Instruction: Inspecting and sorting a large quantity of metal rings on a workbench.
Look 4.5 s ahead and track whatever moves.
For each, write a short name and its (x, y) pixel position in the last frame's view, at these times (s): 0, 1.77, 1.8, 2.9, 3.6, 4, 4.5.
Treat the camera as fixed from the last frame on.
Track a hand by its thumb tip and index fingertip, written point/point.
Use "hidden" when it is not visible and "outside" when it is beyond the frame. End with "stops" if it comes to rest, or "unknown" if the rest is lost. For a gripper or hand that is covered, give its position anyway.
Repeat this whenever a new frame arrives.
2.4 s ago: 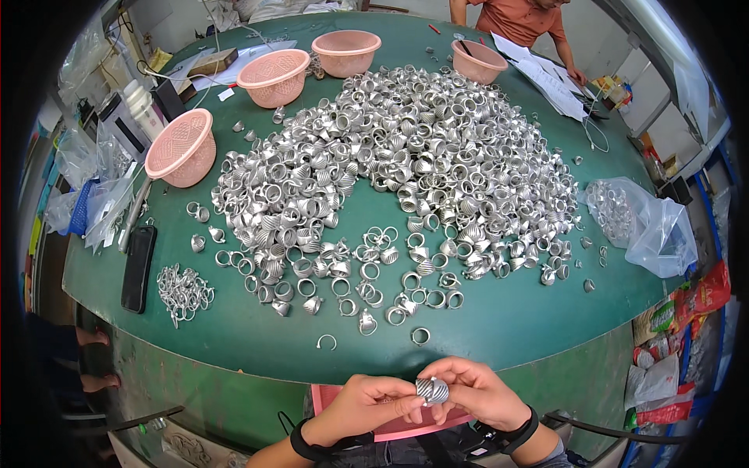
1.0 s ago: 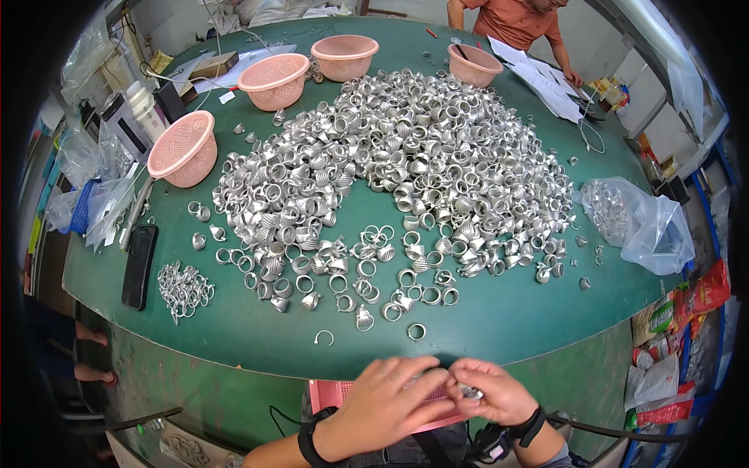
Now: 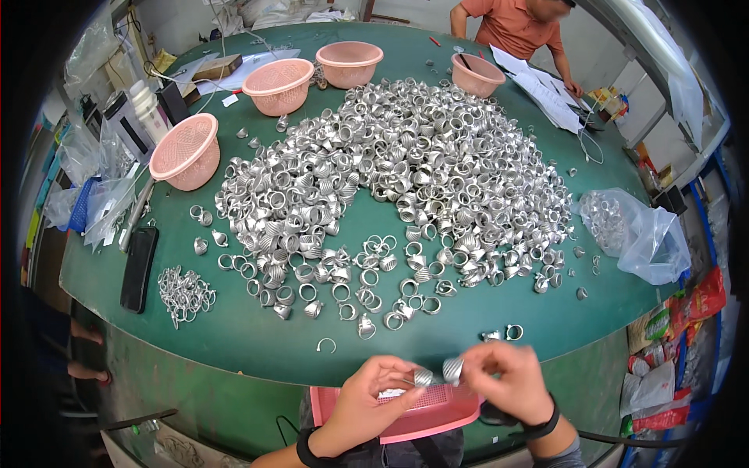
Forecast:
ribbed silver ring: (453, 370) (489, 375) (504, 364) (512, 333) stops
ribbed silver ring: (423, 377) hidden hidden hidden (376, 380) stops
ribbed silver ring: hidden hidden hidden (414, 362) (419, 352) (427, 371) (423, 378)
left hand: (419, 392)/(411, 371) (404, 397)/(407, 384) (402, 395)/(405, 384) (399, 375)/(400, 356) (404, 380)/(401, 361) (409, 379)/(406, 366) (407, 384)/(403, 375)
right hand: (465, 368)/(464, 361) (479, 374)/(474, 371) (486, 371)/(487, 364) (415, 378)/(422, 358) (434, 360)/(429, 346) (435, 369)/(419, 360) (429, 385)/(424, 363)

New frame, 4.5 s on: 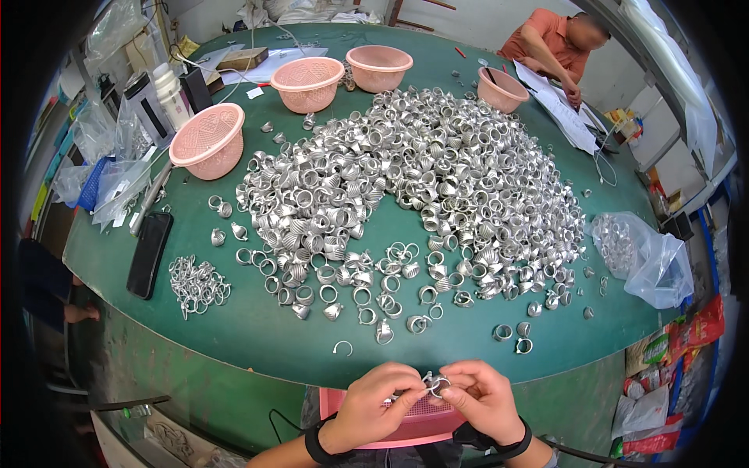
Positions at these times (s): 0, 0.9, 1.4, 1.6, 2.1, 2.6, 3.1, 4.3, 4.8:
ribbed silver ring: (395, 387) (395, 394) (398, 392) (403, 398) (391, 396) hidden hidden (389, 401) (387, 406)
ribbed silver ring: (438, 385) (442, 401) (444, 396) (448, 394) (461, 380) hidden hidden hidden hidden
ribbed silver ring: (418, 324) (418, 324) (418, 324) (418, 324) (418, 324) (418, 324) (415, 347) (420, 390) (419, 398)
left hand: (421, 390)/(419, 381) (426, 399)/(426, 384) (431, 401)/(433, 390) (431, 400)/(429, 390) (414, 387)/(418, 378) (327, 342)/(323, 334) (395, 377)/(385, 351) (428, 405)/(420, 379) (425, 414)/(417, 380)
right hand: (443, 392)/(440, 370) (450, 410)/(454, 398) (453, 402)/(456, 390) (458, 397)/(462, 383) (478, 374)/(473, 367) (440, 369)/(450, 353) (431, 357)/(432, 348) (443, 393)/(440, 378) (445, 410)/(440, 403)

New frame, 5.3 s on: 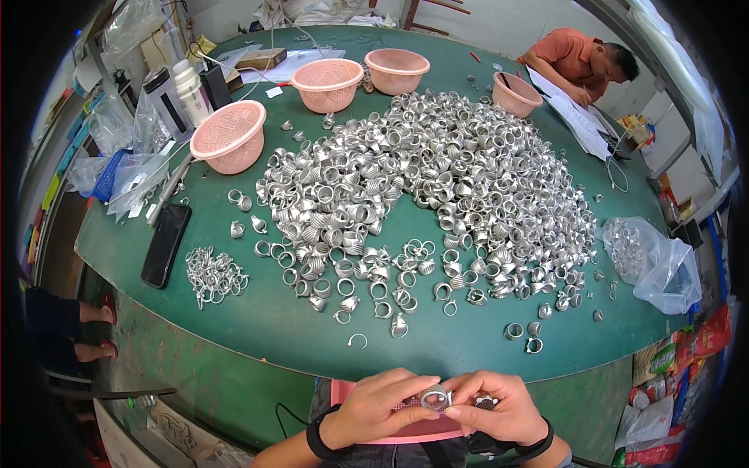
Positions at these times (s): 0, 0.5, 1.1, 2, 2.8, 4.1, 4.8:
thin open metal ring: (357, 342) (357, 342) (357, 342) (357, 342) (357, 342) (323, 350) hidden
ribbed silver ring: (434, 399) (420, 401) (419, 404) (432, 407) (431, 406) (401, 361) (401, 361)
left hand: (436, 415)/(436, 376) (421, 412)/(416, 386) (418, 414)/(417, 385) (411, 407)/(426, 398) (426, 408)/(437, 385) (318, 346)/(311, 342) (234, 335)/(235, 323)
right hand: (452, 415)/(451, 407) (439, 413)/(445, 406) (428, 420)/(423, 394) (440, 407)/(426, 390) (453, 388)/(438, 388) (429, 398)/(423, 395) (245, 294)/(248, 291)

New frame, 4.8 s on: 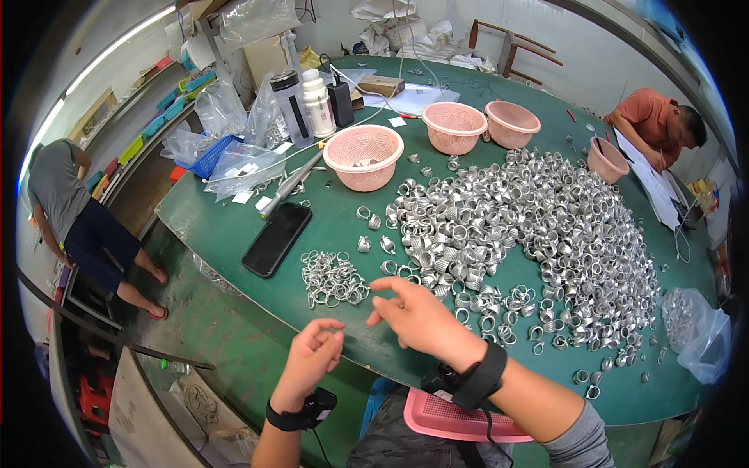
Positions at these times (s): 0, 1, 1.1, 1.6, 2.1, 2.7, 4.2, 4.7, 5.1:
pink rectangular mesh tray: (462, 419) (463, 436) (477, 436) (487, 429) stops
ribbed silver ring: hidden hidden (524, 449) (501, 447) (517, 446) (523, 435) (586, 368) stops
ribbed silver ring: hidden hidden hidden (467, 433) (480, 440) (494, 431) hidden hidden hidden
ribbed silver ring: (606, 364) (606, 364) (606, 364) (606, 364) (606, 364) (606, 364) (606, 364) (605, 349) (605, 346)
left hand: (341, 337)/(343, 327) (430, 464)/(442, 444) (446, 448)/(463, 429) (472, 441)/(475, 430) (488, 440)/(492, 434) (494, 420)/(502, 435) (503, 452)/(507, 447) (507, 449)/(509, 444) (497, 443)/(498, 436)
right hand: (378, 303)/(375, 300) (491, 467)/(494, 460) (507, 452)/(504, 443) (495, 455)/(498, 444) (522, 444)/(517, 436) (520, 441)/(519, 427) (608, 363)/(618, 361) (606, 350)/(609, 341) (609, 348)/(607, 340)

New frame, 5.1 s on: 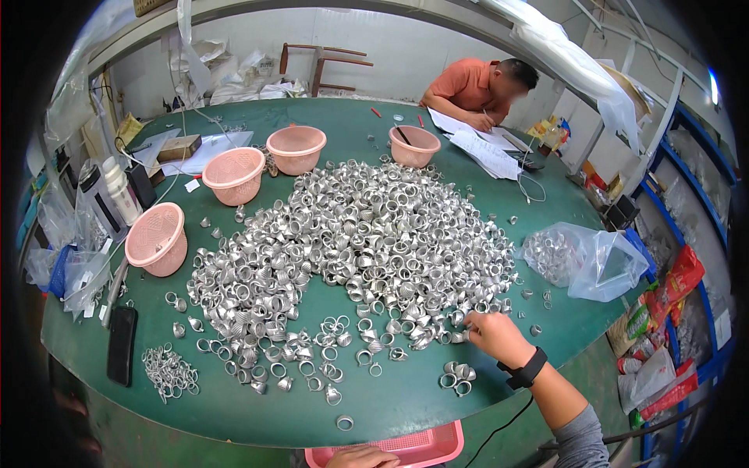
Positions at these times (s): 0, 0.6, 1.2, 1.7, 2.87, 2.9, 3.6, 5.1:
ribbed silver ring: hidden hidden (375, 442) (383, 451) (419, 453) (421, 453) hidden (395, 442)
ribbed silver ring: (469, 332) (454, 360) (407, 445) (402, 446) hidden hidden hidden (475, 364)
left hand: (395, 465)/(393, 459) (389, 463)/(387, 455) (387, 455)/(382, 429) (390, 459)/(382, 436) outside/(418, 441) outside/(421, 443) outside/(396, 460) (401, 452)/(394, 430)
right hand: (475, 331)/(470, 324) (458, 360)/(456, 360) (405, 442)/(394, 426) (400, 446)/(395, 438) (425, 440)/(398, 445) (427, 438)/(401, 447) (469, 379)/(474, 355) (410, 446)/(410, 438)

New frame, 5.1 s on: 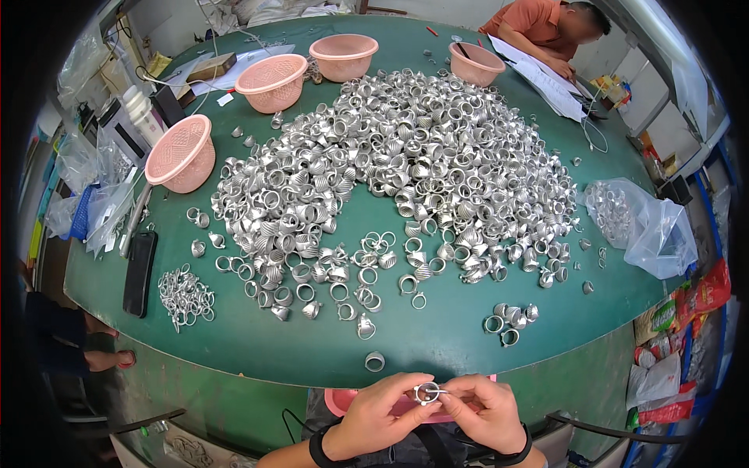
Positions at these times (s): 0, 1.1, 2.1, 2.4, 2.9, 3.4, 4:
ribbed silver ring: (427, 393) (431, 393) (451, 395) (446, 397) (439, 399) (444, 401) (433, 425)
left hand: (432, 405)/(429, 378) (425, 401)/(430, 379) (425, 401)/(425, 390) (424, 393)/(431, 379) (424, 387)/(425, 385) (423, 398)/(428, 397) (417, 407)/(420, 414)
right hand: (443, 400)/(444, 390) (440, 408)/(438, 390) (435, 409)/(450, 381) (427, 411)/(444, 387) (421, 411)/(441, 388) (428, 417)/(442, 390) (420, 435)/(438, 415)

